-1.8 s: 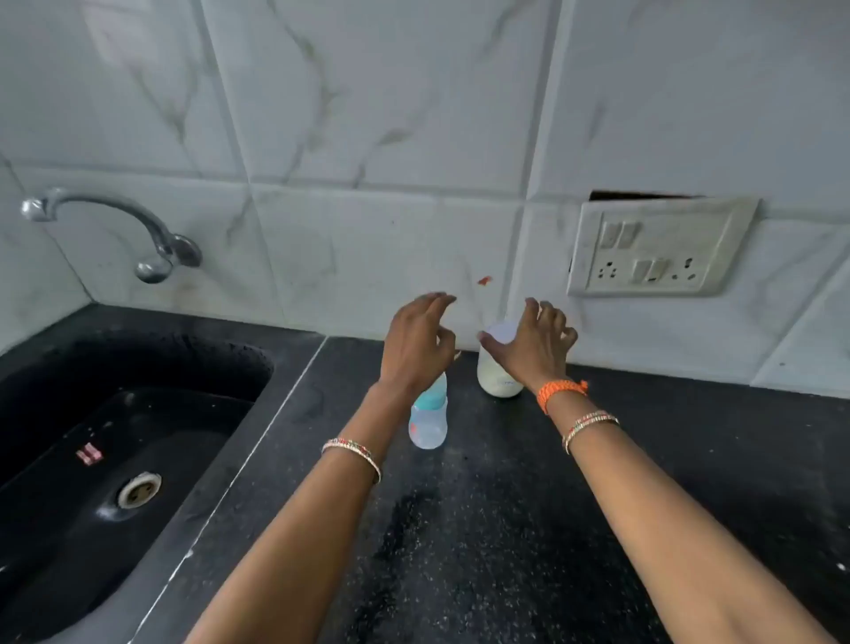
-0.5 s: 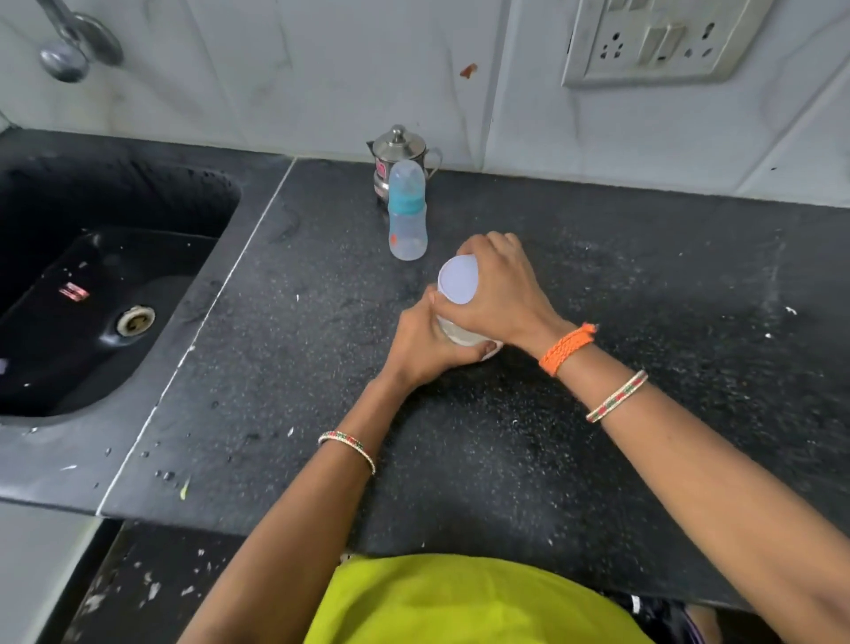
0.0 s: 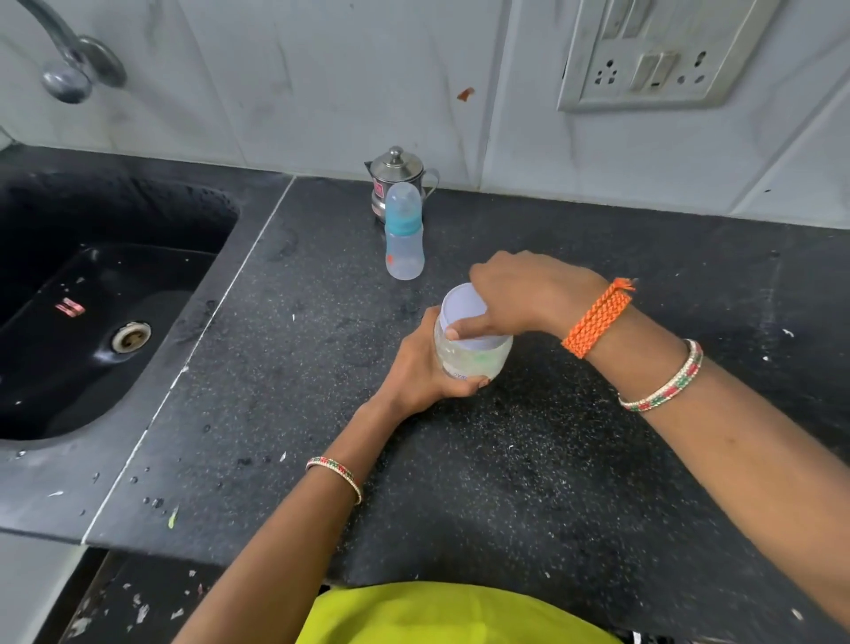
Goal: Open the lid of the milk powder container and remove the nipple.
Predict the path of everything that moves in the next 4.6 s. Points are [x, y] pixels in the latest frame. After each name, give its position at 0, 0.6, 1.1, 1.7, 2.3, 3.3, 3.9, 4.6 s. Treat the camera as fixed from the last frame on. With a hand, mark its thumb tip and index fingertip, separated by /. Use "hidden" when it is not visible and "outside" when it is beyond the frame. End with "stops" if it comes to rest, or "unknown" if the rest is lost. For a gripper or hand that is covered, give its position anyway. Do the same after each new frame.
clear milk powder jar: [474, 351] [474, 354] [473, 351] [482, 343] [494, 281] stops
round lavender jar lid: [470, 312] [467, 322] [474, 310] [476, 305] [502, 253] [482, 374] stops
translucent baby bottle: [405, 255] [405, 255] [405, 255] [405, 255] [405, 255] [405, 255] [394, 258] [365, 328]
clear bottle cap: [404, 200] [404, 200] [404, 200] [404, 200] [404, 200] [404, 200] [398, 203] [378, 255]
nipple with teal ring: [404, 224] [404, 224] [404, 224] [404, 224] [404, 224] [404, 224] [397, 227] [373, 280]
left hand: [480, 382]/[456, 314] [483, 382]/[456, 310] [486, 382]/[456, 312] [495, 372]/[463, 302] [484, 338]/[453, 263] [355, 337]/[357, 298] [341, 296]/[344, 267] [378, 323]/[363, 297]
right hand: [446, 327]/[485, 291] [472, 352]/[433, 305] [472, 329]/[443, 275] [471, 339]/[455, 283] [493, 285]/[497, 217] [433, 275]/[439, 260] [379, 219]/[405, 196] [358, 261]/[372, 265]

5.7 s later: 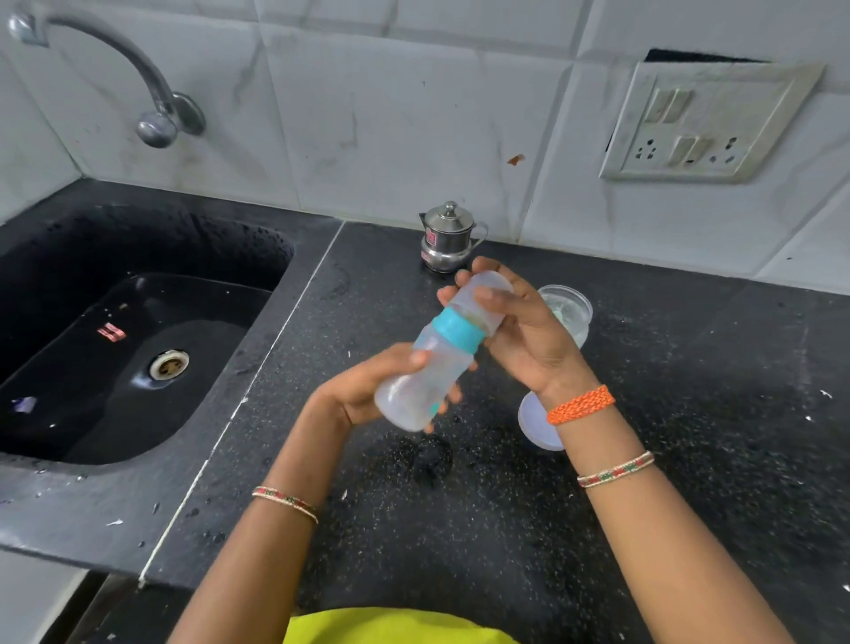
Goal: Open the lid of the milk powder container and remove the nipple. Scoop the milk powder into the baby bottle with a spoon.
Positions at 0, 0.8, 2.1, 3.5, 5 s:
translucent baby bottle: [422, 381] [388, 355] [490, 354] [452, 380] [408, 358]
clear bottle cap: [483, 297] [457, 326] hidden hidden [461, 329]
nipple with teal ring: [458, 328] [400, 308] [502, 278] [478, 314] [476, 391]
left hand: [445, 362]/[473, 363] [410, 347]/[401, 329] [507, 342]/[529, 328] [471, 387]/[471, 368] [512, 325]/[517, 283]
right hand: [463, 298]/[467, 269] [444, 339]/[452, 309] [507, 281]/[424, 265] [467, 324]/[473, 299] [561, 293]/[559, 297]

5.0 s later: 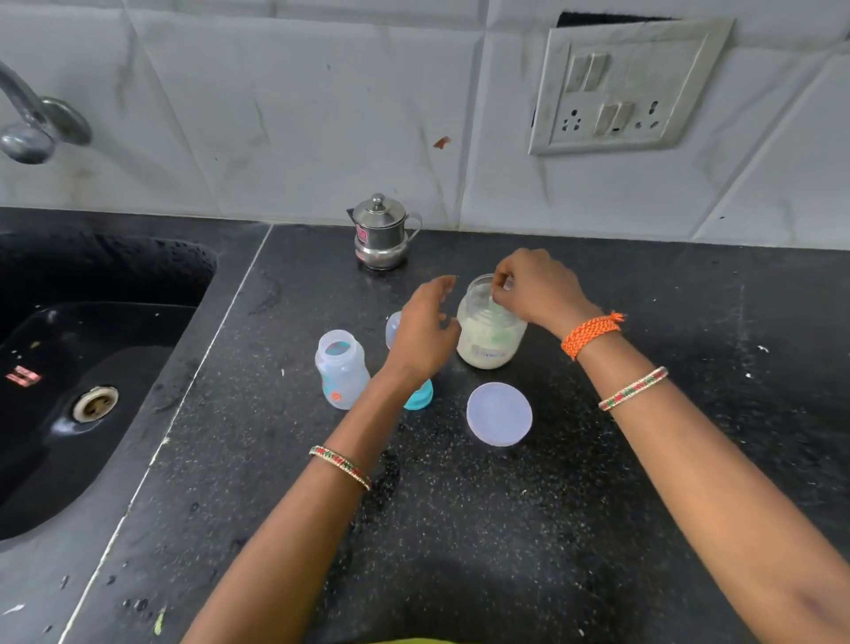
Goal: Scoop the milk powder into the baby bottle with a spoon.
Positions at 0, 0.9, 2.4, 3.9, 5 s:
pale green measuring spoon: [494, 308] [509, 311] [508, 303] [361, 302] [338, 354]
left hand: [448, 321]/[449, 276] [481, 332]/[467, 286] [458, 340]/[458, 304] [293, 375]/[275, 331] [363, 384]/[340, 345]
right hand: [495, 281]/[495, 285] [508, 286]/[516, 283] [518, 273]/[517, 281] [400, 267]/[392, 278] [378, 358]/[359, 363]

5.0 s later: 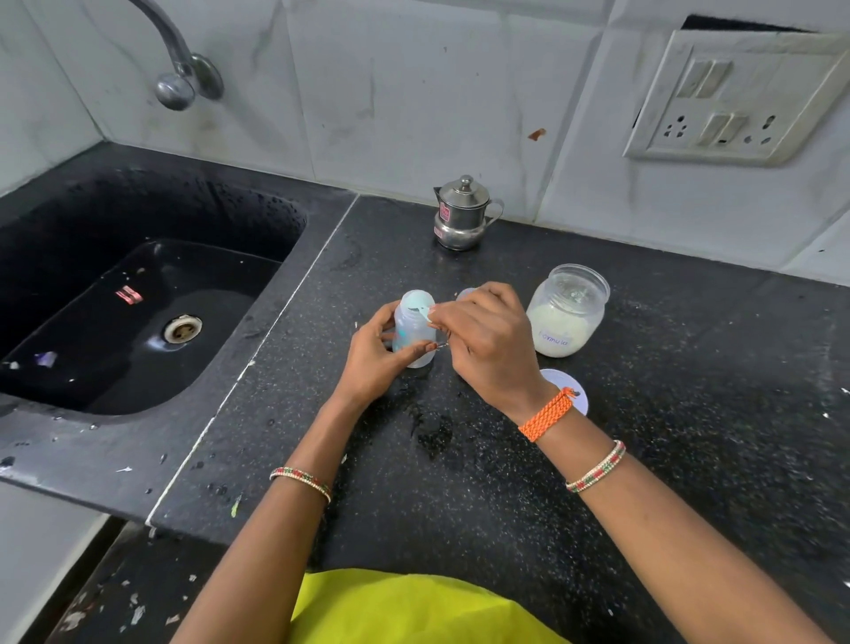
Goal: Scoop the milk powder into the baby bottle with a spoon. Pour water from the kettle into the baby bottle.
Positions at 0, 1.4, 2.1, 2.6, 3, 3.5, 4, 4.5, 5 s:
pale green measuring spoon: [422, 308] [587, 285] [567, 299] [569, 318] [576, 321] [583, 330] [579, 316] stops
small steel kettle: [461, 214] [461, 214] [461, 214] [461, 214] [461, 214] [461, 214] [461, 214] [465, 199] [471, 182]
left hand: [432, 345]/[416, 306] [555, 319]/[533, 270] [528, 327]/[540, 285] [524, 317]/[537, 277] [517, 286]/[531, 248] [525, 292]/[540, 257] [465, 207]/[478, 181] [416, 231]/[423, 213] [467, 215]/[444, 174]
right hand: [457, 318]/[441, 319] [616, 267]/[622, 267] [581, 281]/[577, 285] [573, 292]/[567, 293] [588, 304]/[585, 305] [595, 313]/[601, 305] [570, 214]/[569, 211] [484, 214]/[494, 210] [502, 184]/[508, 184]

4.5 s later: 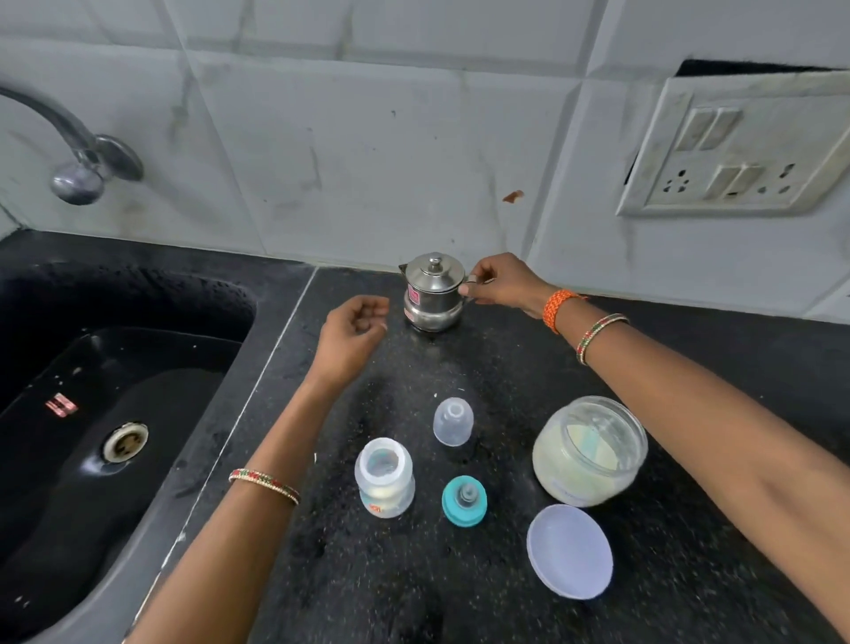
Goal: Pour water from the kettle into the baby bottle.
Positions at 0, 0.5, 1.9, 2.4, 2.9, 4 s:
small steel kettle: [433, 293] [435, 309] [447, 534] [446, 535] [447, 531] [467, 496]
left hand: [380, 328]/[386, 306] [435, 334]/[405, 269] [401, 509]/[384, 459] [400, 506]/[382, 454] [401, 507]/[382, 451] [408, 527]/[355, 426]
right hand: [460, 293]/[471, 289] [476, 283]/[483, 285] [448, 487]/[510, 507] [443, 486]/[483, 514] [440, 483]/[449, 497] [471, 463]/[469, 390]

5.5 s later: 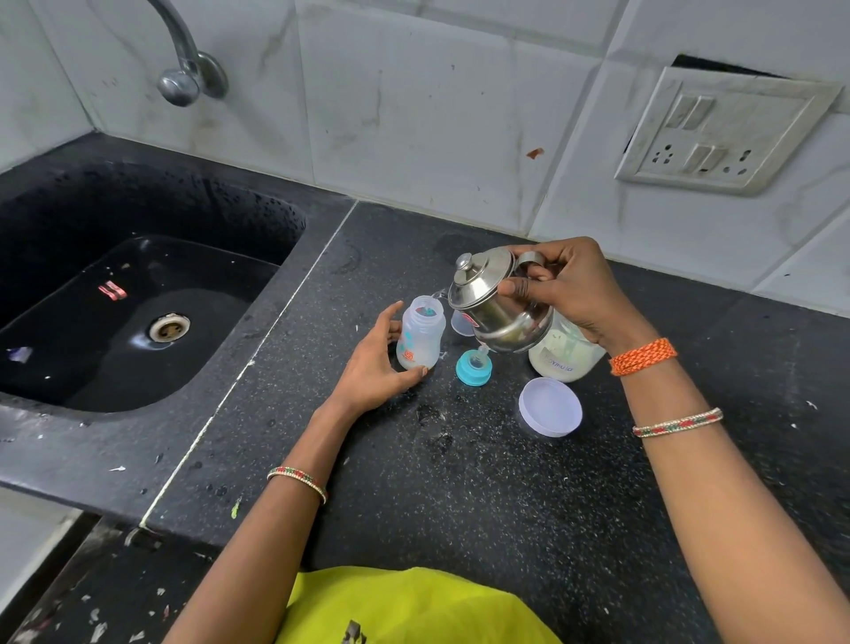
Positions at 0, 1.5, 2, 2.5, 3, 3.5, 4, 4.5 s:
right hand: [504, 289]/[509, 268] [479, 288]/[527, 294] [489, 285]/[516, 281] [491, 281]/[540, 284] [491, 272]/[542, 276] [493, 272]/[545, 272] [492, 272]/[531, 272] [494, 284]/[539, 291]

